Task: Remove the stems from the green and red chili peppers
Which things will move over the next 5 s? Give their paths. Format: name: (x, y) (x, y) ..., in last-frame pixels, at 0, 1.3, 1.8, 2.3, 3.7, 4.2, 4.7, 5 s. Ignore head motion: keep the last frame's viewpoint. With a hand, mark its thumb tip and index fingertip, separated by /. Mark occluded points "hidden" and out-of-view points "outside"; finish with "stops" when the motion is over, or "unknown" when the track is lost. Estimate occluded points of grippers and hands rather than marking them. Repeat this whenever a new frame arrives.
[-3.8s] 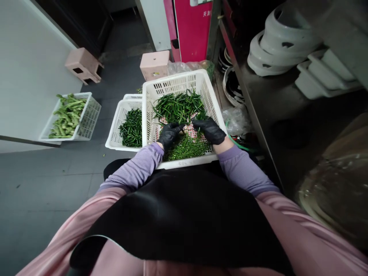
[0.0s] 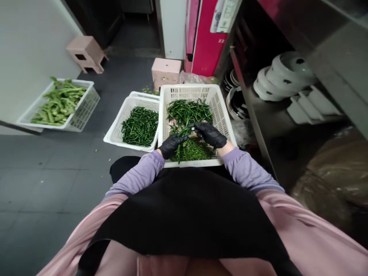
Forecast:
bunch of green chili peppers: hidden (211, 132) (198, 136) (204, 132) (203, 135) (203, 139) (209, 132) (208, 128)
handful of green chili peppers: (181, 141) (196, 130) (191, 131) hidden hidden (193, 133) (196, 134) (194, 138)
left hand: (191, 137)/(188, 138) (205, 119)/(198, 125) (196, 116)/(191, 119) unknown

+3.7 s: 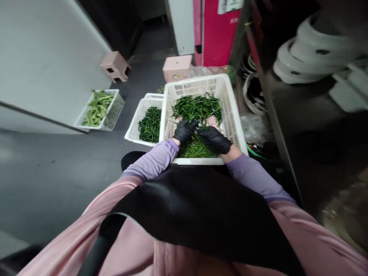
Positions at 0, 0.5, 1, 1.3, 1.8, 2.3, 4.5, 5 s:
bunch of green chili peppers: (201, 132) (201, 136) (208, 129) (208, 124) (206, 128) (202, 131) (213, 132) (220, 126)
handful of green chili peppers: hidden (195, 130) (196, 131) (193, 135) (186, 133) (193, 134) hidden hidden
right hand: (198, 133)/(202, 136) (195, 130)/(199, 132) (198, 121)/(208, 126) (200, 120)/(206, 122) (195, 126)/(202, 130) (191, 129)/(194, 127) (206, 118)/(210, 123) (213, 120)/(213, 117)

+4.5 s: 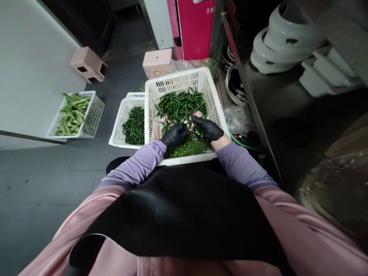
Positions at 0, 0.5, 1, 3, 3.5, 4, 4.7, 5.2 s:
bunch of green chili peppers: (198, 129) (205, 123) (202, 122) hidden (210, 113) (205, 122) (199, 130) (196, 131)

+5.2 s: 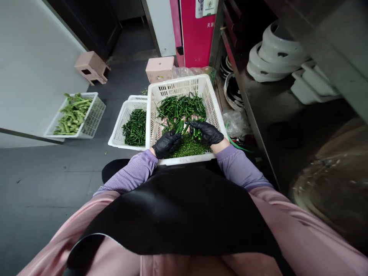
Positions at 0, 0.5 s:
bunch of green chili peppers: (196, 132) (193, 125)

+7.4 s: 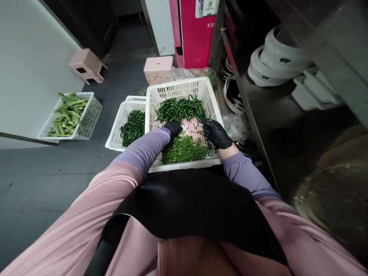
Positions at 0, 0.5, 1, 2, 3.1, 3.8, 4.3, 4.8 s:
handful of green chili peppers: hidden (175, 129) (184, 140) hidden (185, 140) (184, 140) (185, 137) (188, 138)
small bunch of green chili peppers: hidden hidden hidden hidden (206, 132) (194, 139) (194, 139) (196, 136)
left hand: (183, 134)/(183, 131) (185, 127)/(181, 126) (189, 124)/(183, 133) unknown
right hand: (198, 121)/(202, 123) (193, 124)/(198, 126) (184, 139)/(190, 139) (189, 138)/(196, 140) (199, 122)/(204, 128) (182, 143)/(191, 141) (183, 141)/(195, 141) (185, 138)/(188, 138)

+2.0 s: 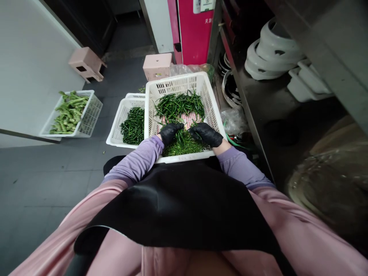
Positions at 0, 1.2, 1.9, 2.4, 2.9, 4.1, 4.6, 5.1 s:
small bunch of green chili peppers: hidden (203, 125) (191, 131) (192, 131) (193, 128) (192, 130) (194, 125) (193, 127)
right hand: (186, 131)/(193, 133) (196, 115)/(201, 121) (180, 135)/(189, 134) (181, 133)/(193, 134) (182, 130)/(186, 131) (185, 129)/(189, 130) (184, 130)/(188, 126) (186, 133)/(188, 129)

